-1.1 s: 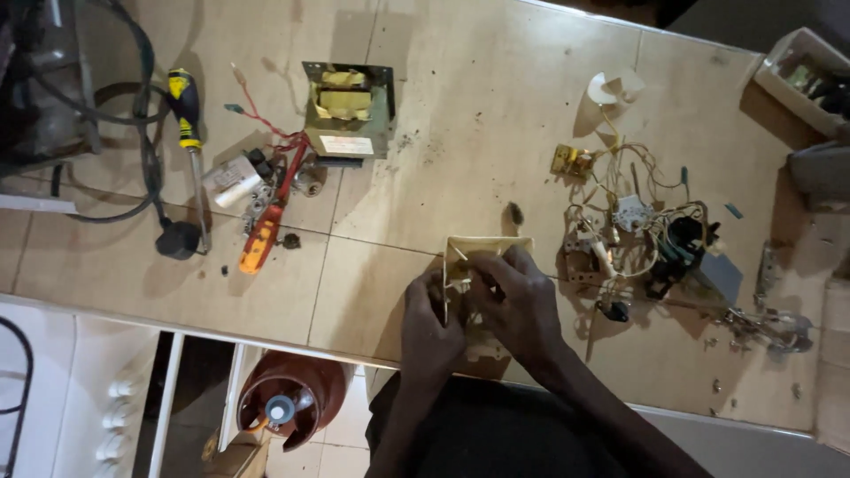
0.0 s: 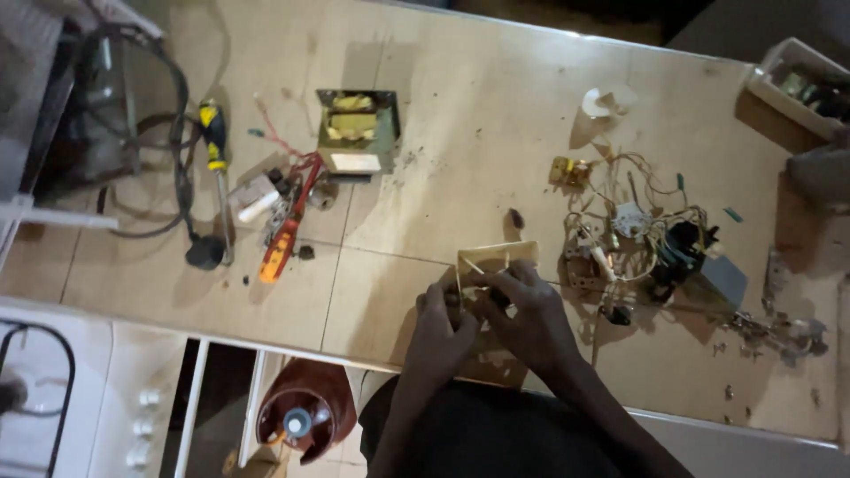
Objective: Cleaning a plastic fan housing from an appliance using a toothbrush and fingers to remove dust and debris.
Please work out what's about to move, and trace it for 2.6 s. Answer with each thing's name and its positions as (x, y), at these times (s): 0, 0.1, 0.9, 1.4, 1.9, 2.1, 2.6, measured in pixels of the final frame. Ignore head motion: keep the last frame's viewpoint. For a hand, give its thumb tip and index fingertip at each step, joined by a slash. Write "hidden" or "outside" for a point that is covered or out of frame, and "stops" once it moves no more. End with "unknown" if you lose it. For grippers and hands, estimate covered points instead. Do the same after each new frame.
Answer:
left hand: (468, 317)/(454, 290) (476, 298)/(454, 281) (464, 276)/(486, 241) (449, 272)/(482, 244) stops

